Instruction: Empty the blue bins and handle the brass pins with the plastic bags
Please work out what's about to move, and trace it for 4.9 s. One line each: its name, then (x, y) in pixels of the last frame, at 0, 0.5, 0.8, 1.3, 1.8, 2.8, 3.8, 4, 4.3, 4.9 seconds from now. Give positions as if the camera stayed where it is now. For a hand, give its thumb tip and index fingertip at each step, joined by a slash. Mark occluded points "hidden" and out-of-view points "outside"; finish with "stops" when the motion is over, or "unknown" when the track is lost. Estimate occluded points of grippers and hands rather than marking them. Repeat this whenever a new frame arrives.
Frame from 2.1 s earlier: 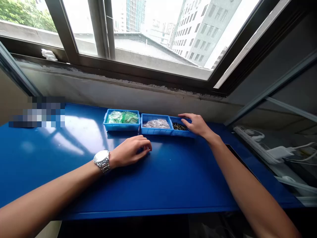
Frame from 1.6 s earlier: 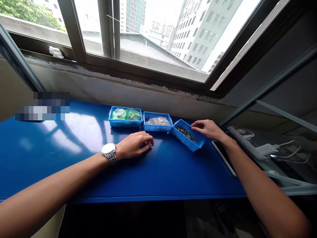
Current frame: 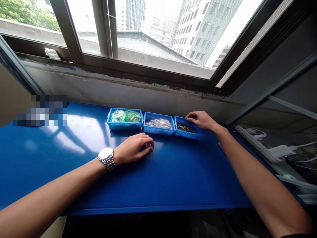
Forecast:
blue plastic bin: (189, 128) (195, 140) (190, 148) (176, 149) (177, 147) (179, 145) (204, 142) (195, 144) (219, 153) (211, 150)
pile of brass pins: (186, 128) (192, 139) (187, 146) (173, 149) (172, 149) (170, 155) (175, 159) stops
left hand: (152, 148)/(153, 150) (152, 149)/(154, 151) (155, 150)/(156, 149) (159, 153)/(154, 153) (158, 152)/(145, 155) (199, 224)/(202, 186) (160, 170)/(155, 140) (170, 176)/(162, 141) (172, 186)/(164, 142) unknown
right hand: (186, 119)/(186, 120) (197, 128)/(197, 128) (196, 135)/(195, 135) (185, 144)/(183, 142) (183, 148)/(179, 132) (184, 149)/(180, 132) (207, 143)/(210, 135) (201, 141)/(203, 136) (225, 153)/(234, 155) (219, 146)/(219, 152)

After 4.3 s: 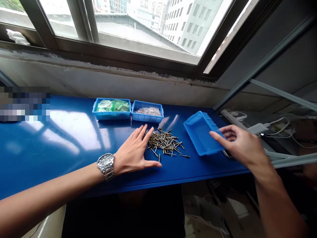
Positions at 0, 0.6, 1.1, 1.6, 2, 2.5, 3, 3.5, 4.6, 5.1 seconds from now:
blue plastic bin: (204, 133) (197, 131) (207, 139) (199, 132) (183, 115) (177, 114) stops
blue plastic bin: (148, 112) (148, 112) (148, 112) (148, 112) (148, 112) (147, 111) (146, 112) (146, 113) (151, 95) (148, 107)
bunch of clear plastic bags: (148, 111) (148, 111) (148, 111) (148, 111) (148, 111) (147, 110) (147, 112) (145, 121) (148, 122) (148, 126)
right hand: (209, 133)/(217, 134) (203, 127)/(204, 133) (215, 138)/(211, 144) (207, 129)/(202, 133) (184, 108)/(182, 111) (153, 102)/(152, 103) (153, 102)/(151, 102) (154, 112)/(153, 109) (159, 99)/(158, 90) (152, 98)/(150, 101)

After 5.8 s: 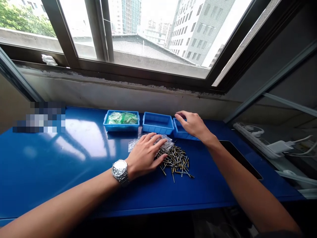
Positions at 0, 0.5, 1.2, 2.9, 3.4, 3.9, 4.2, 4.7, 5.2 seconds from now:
blue plastic bin: (122, 121) (122, 121) (124, 121) (114, 118) (125, 118) (124, 121) stops
bunch of green plastic bags: (122, 118) (122, 118) (123, 119) (121, 156) (121, 156) (121, 156) (121, 156) (126, 153) (130, 153)
left hand: (167, 155)/(168, 140) (169, 153)/(170, 139) (113, 120)/(107, 123) (99, 135)/(92, 132) (114, 114)/(109, 117) (110, 119)/(104, 123) (110, 119)/(104, 125) (124, 167)/(122, 143) (137, 170)/(132, 140)
right hand: (174, 115)/(173, 115) (175, 122)/(171, 121) (189, 120)/(184, 116) (188, 121)/(183, 120) (188, 120)/(183, 119) (178, 126)/(176, 128) (176, 126)/(175, 129) (180, 124)/(176, 123) (181, 124)/(176, 122)

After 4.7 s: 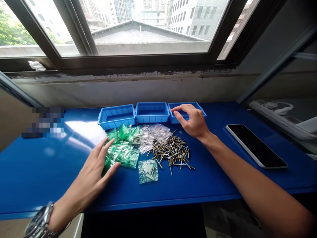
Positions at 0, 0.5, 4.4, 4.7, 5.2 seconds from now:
bunch of green plastic bags: (122, 148) (126, 148) (122, 161) stops
single brass pin: hidden hidden (183, 135) (178, 134) (166, 126)
left hand: (117, 163)/(114, 139) (132, 165)/(123, 135) (196, 202)/(171, 183) (167, 154)/(154, 151) (153, 129)/(147, 132)
right hand: (176, 112)/(171, 112) (176, 112)/(171, 110) (188, 140)/(191, 139) (183, 139)/(185, 139) (171, 132)/(174, 131)

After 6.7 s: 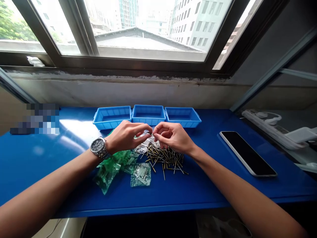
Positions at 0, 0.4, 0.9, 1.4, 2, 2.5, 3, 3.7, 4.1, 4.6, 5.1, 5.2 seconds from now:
single brass pin: (152, 134) (150, 132) (151, 130) (152, 130) (152, 133) (151, 132) (151, 131) (152, 132) (153, 131) (152, 131) (153, 133) (156, 129)
right hand: (152, 137)/(154, 135) (152, 134)/(153, 132) (154, 134)/(154, 133) (154, 134)/(154, 133) (153, 136)/(153, 135) (153, 135)/(154, 134) (154, 134)/(155, 133) (152, 137)/(152, 135) (155, 133)/(155, 132) (153, 137)/(153, 135) (155, 134)/(155, 133) (160, 128)/(160, 128)

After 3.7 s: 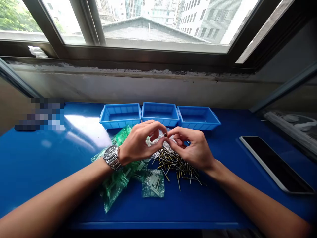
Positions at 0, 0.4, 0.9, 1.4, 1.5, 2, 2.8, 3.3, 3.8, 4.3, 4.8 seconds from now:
single brass pin: (166, 136) (168, 136) (167, 135) (168, 137) (173, 134) (191, 143) (190, 144) (192, 138) (178, 138) (174, 140) (171, 141)
left hand: (165, 137)/(167, 136) (167, 138)/(167, 137) (166, 137)/(167, 135) (167, 140)/(169, 138) (168, 138)/(169, 135) (163, 134)/(168, 128) (128, 172)/(135, 142) (160, 153)/(170, 136) (166, 145)/(166, 141) (166, 144)/(165, 142) (166, 144)/(163, 140)
right hand: (166, 142)/(166, 139) (171, 138)/(171, 136) (167, 142)/(167, 139) (171, 139)/(171, 138) (177, 133)/(177, 133) (200, 117)/(199, 117) (191, 142)/(193, 147) (189, 139)/(190, 140) (172, 139)/(172, 140) (169, 142)/(167, 142) (167, 140)/(168, 141)

